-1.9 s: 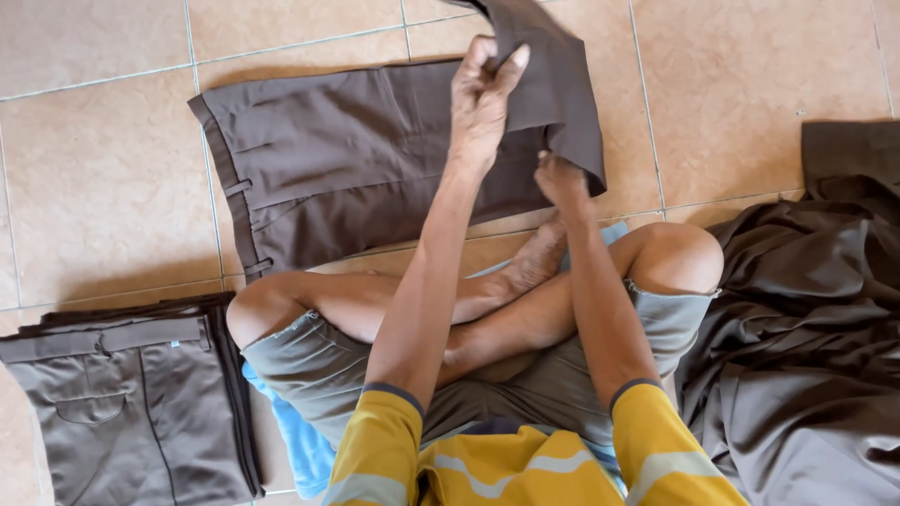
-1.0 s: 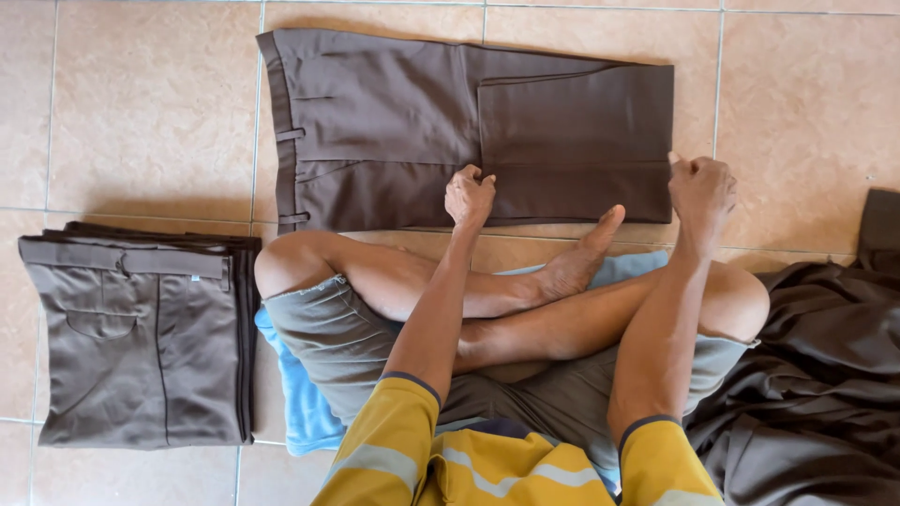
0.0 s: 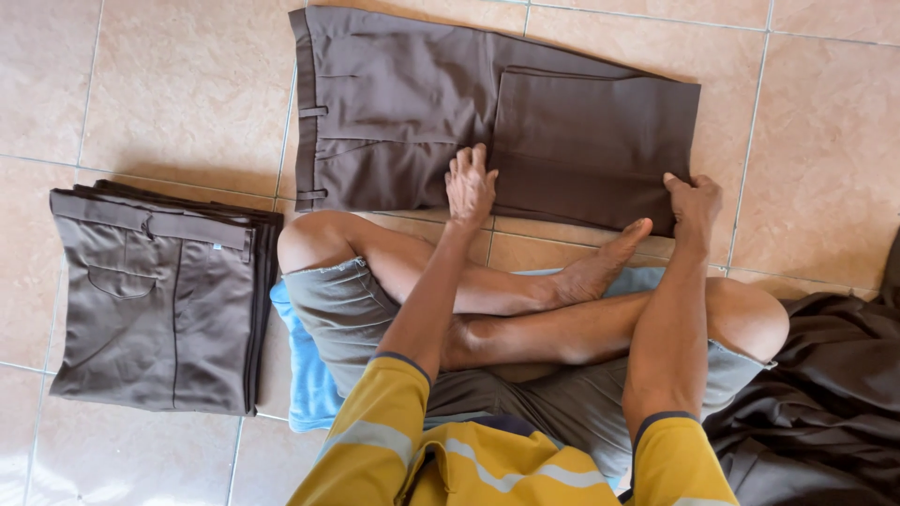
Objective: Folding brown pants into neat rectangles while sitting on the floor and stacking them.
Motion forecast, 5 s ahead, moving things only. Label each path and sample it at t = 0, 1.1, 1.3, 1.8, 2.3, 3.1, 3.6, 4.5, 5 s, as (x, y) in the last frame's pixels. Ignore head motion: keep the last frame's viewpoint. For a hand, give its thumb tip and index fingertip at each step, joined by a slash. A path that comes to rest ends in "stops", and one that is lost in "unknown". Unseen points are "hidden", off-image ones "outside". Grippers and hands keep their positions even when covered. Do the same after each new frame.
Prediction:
brown pants: (485, 124) (427, 112) (433, 118) (468, 123) (452, 116) (473, 121) (474, 120) (478, 121) (465, 122)
left hand: (496, 176)/(488, 155) (446, 143)/(435, 144) (456, 164)/(441, 154) (497, 142)/(489, 122) (367, 147)/(356, 143) (394, 165)/(372, 165) (404, 164)/(381, 164) (418, 149)/(398, 151) (392, 140)/(383, 135)
right hand: (669, 174)/(684, 179) (490, 162)/(499, 153) (539, 190)/(563, 187) (609, 180)/(599, 200) (560, 170)/(552, 183) (517, 174)/(544, 147) (517, 176)/(545, 146) (521, 185)/(541, 160) (531, 233)/(536, 181)

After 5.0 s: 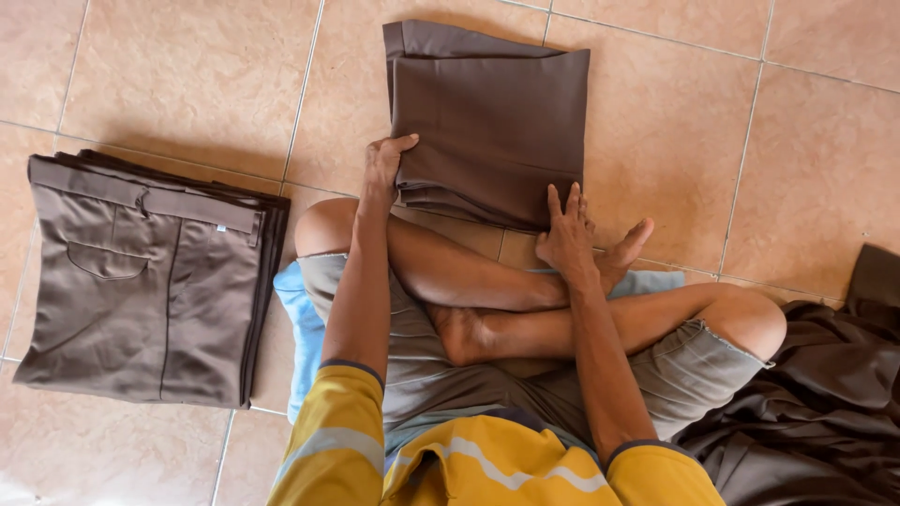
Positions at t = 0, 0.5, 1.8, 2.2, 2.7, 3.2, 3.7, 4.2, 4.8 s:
brown pants: (488, 126) (490, 123) (551, 102) (511, 122) (510, 125) (510, 131) (509, 128) (518, 138) (505, 128)
left hand: (416, 140)/(404, 135) (408, 132)/(419, 111) (433, 50)/(407, 27) (436, 149)/(403, 135) (433, 160)/(405, 144) (428, 145)/(414, 146) (410, 144)/(409, 148) (424, 146)/(408, 132) (447, 123)/(436, 87)
right hand: (546, 238)/(553, 187) (551, 231)/(560, 188) (711, 71)/(724, 68) (580, 185)/(601, 183) (611, 172)/(606, 188) (597, 174)/(593, 193) (594, 178)/(604, 188) (591, 204)/(608, 211) (550, 180)/(585, 155)

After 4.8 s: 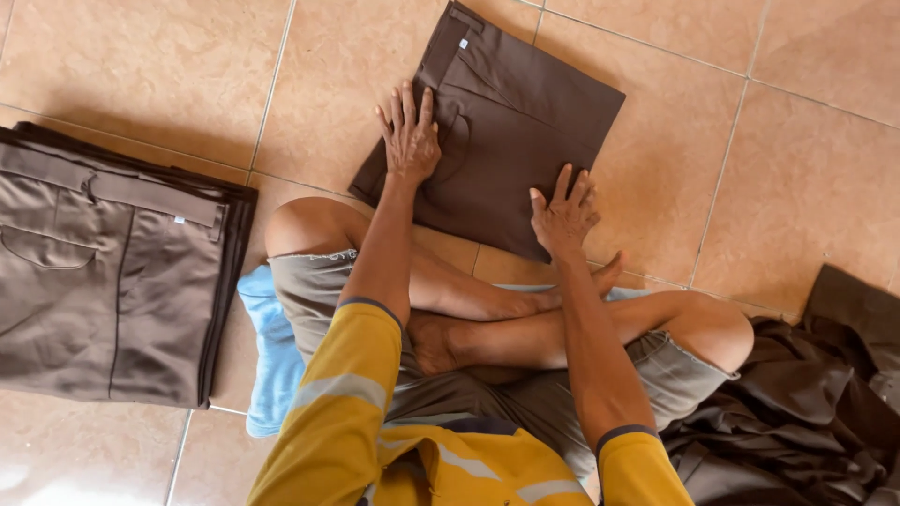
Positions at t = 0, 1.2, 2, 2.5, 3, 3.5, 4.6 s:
left hand: (434, 126)/(425, 90) (436, 196)/(445, 200) (423, 194)/(426, 141) (476, 230)/(438, 164) (451, 171)/(409, 133) (413, 180)/(377, 164) (423, 175)/(381, 168)
right hand: (534, 191)/(568, 167) (548, 230)/(561, 218) (551, 215)/(581, 216) (579, 194)/(606, 174) (544, 192)/(570, 164) (547, 204)/(577, 196) (566, 193)/(585, 207)

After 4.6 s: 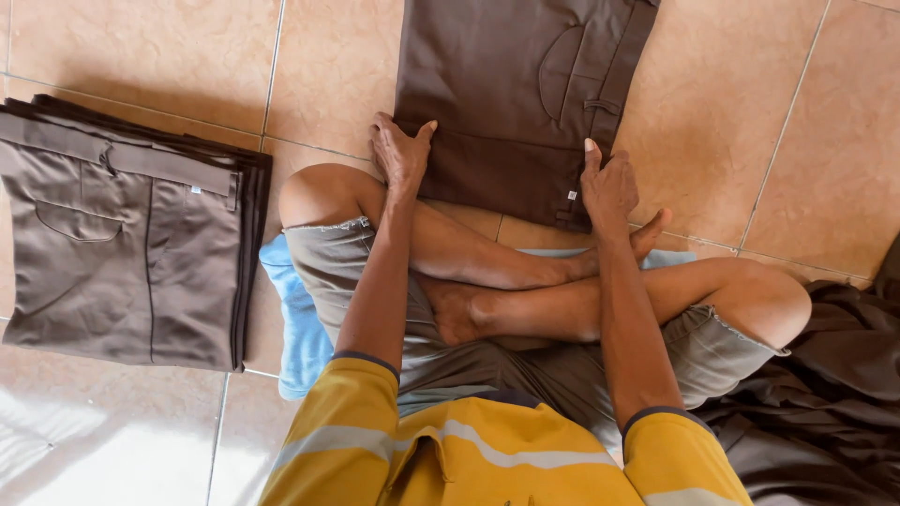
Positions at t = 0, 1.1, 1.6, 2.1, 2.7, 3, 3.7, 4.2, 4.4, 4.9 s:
brown pants: (513, 98) (517, 113) (307, 185) outside (37, 291) (57, 267) (65, 249) stops
left hand: (436, 126)/(392, 119) (440, 134)/(415, 119) (267, 211)/(247, 200) outside (112, 361)/(133, 372) (144, 340)/(126, 375) (267, 190)/(206, 166) (716, 292)/(746, 221) (824, 450)/outside (731, 498)/(800, 505)
right hand: (591, 143)/(613, 159) (591, 149)/(609, 152) (480, 104)/(489, 100) outside (170, 191)/(160, 170) (181, 195)/(167, 171) (451, 132)/(492, 87) (755, 363)/(840, 383) (767, 466)/outside (660, 505)/outside

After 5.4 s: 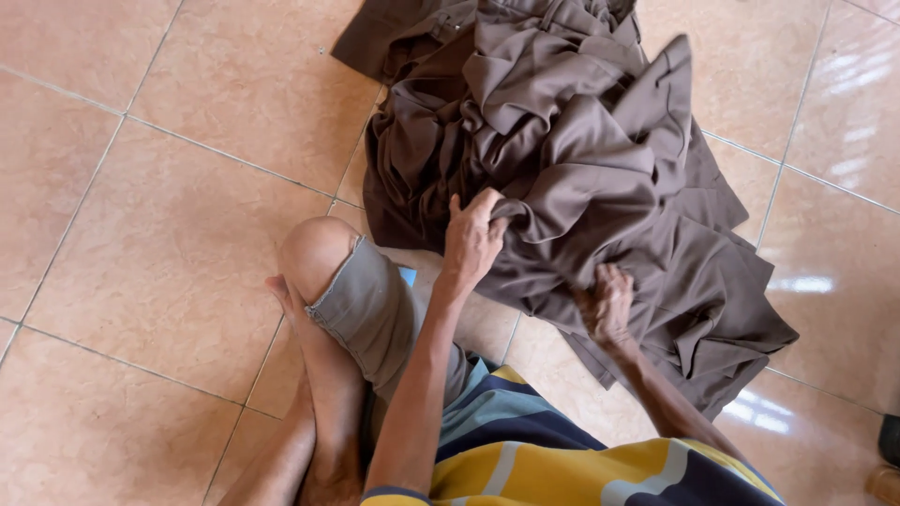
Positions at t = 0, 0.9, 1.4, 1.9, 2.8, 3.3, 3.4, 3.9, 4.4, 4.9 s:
brown pants: (591, 197) (536, 244) (253, 291) (132, 437) (111, 478) (173, 489) (160, 492) (151, 478) (156, 447) (125, 481)
left hand: (505, 219)/(505, 206) (441, 296)/(430, 278) (159, 453)/(81, 466) outside outside outside outside outside (196, 473)/(127, 499) outside
right hand: (562, 282)/(584, 278) (500, 337)/(536, 275) (288, 269)/(281, 268) (192, 390)/(145, 359) (201, 486)/(226, 443) outside outside outside/(166, 504) (156, 352)/(154, 340) (159, 377)/(141, 372)

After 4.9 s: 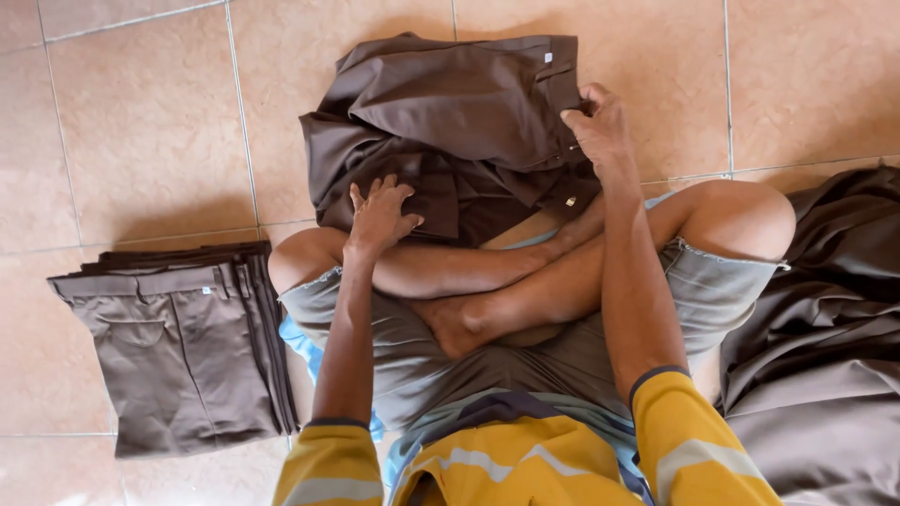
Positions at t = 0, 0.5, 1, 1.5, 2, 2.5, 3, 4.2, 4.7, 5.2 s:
brown pants: (450, 134) (429, 144) (419, 146) (426, 148) (433, 152) (434, 144) (431, 139) (388, 134) (470, 143) (469, 133)
left hand: (419, 217)/(410, 191) (503, 143)/(486, 82) (343, 132)/(331, 144) (328, 168)/(335, 176) (324, 166)/(331, 172) (352, 84)/(345, 72) (485, 131)/(489, 110) (282, 125)/(285, 134) (205, 179)/(204, 183) (222, 205)/(217, 214)
right hand: (569, 119)/(567, 99) (522, 146)/(515, 115) (521, 116)/(516, 105) (526, 177)/(525, 172) (571, 216)/(567, 202) (527, 146)/(525, 161) (526, 162)/(523, 143) (456, 212)/(434, 175) (602, 137)/(627, 100) (530, 178)/(519, 149)

